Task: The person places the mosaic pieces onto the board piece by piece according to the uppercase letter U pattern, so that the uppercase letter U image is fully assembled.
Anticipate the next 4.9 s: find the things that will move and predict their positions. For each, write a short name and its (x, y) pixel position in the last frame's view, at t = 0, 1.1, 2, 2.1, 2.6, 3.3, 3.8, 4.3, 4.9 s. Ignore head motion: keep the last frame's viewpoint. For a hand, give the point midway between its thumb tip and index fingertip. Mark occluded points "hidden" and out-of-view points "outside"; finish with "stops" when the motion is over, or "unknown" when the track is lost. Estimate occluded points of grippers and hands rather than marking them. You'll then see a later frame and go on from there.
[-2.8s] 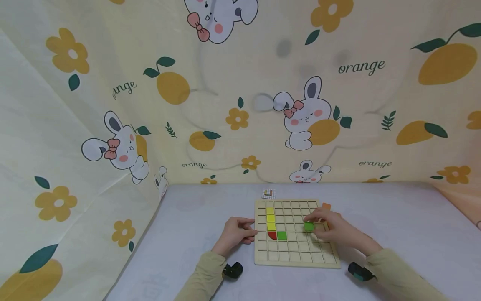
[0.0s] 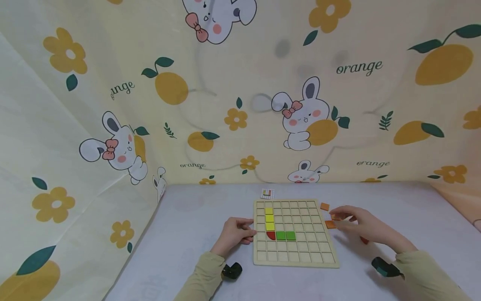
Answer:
red quarter-circle tile: (365, 241) (365, 237) (370, 239) (370, 240) (370, 239) (365, 229) (346, 225) (324, 227) (306, 233)
right hand: (336, 220) (364, 236) (372, 239) (372, 239) (372, 240) (368, 229) (346, 222) (326, 223) (308, 228)

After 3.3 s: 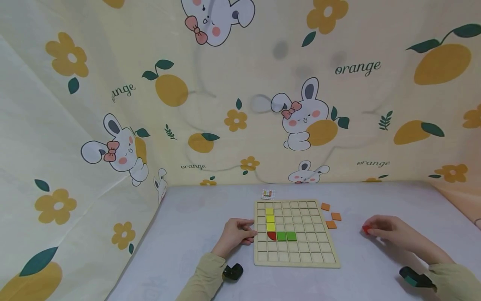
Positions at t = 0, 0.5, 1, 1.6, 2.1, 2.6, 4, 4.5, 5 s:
red quarter-circle tile: (366, 229) (346, 225) (324, 227) (306, 233) (301, 234) stops
right hand: (368, 229) (347, 222) (326, 223) (309, 228) (304, 227) (304, 230) (305, 234) (308, 232) (330, 219)

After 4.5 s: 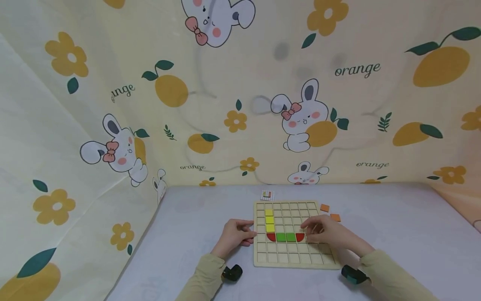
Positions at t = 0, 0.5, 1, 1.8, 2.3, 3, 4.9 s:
orange square tile: (335, 217) (335, 217) (335, 217) (336, 218) (336, 215) (316, 217) (300, 228)
right hand: (308, 233) (329, 220) (340, 219) (340, 219) (339, 215) (321, 216) (307, 226)

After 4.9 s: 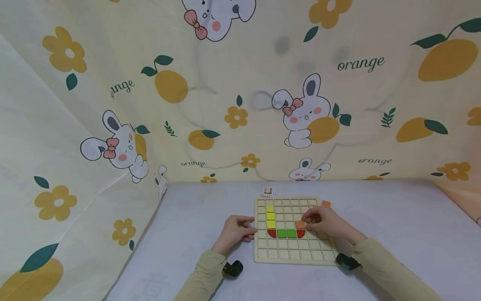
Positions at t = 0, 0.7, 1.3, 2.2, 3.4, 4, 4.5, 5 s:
orange square tile: (331, 223) (331, 223) (331, 223) (331, 222) (305, 215) (299, 216) stops
right hand: (308, 223) (316, 218) (333, 219) (337, 222) (309, 215) (304, 214) stops

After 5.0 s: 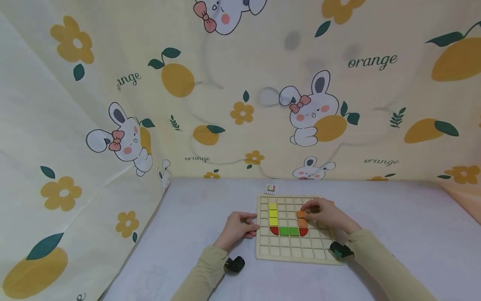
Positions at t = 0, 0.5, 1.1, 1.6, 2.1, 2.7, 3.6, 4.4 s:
orange square tile: (330, 203) (330, 203) (330, 203) (330, 203) (330, 203) (330, 203) (316, 201) (301, 205)
right hand: (306, 213) (307, 213) (307, 212) (319, 203) (328, 199) (331, 203) (319, 201) (303, 204)

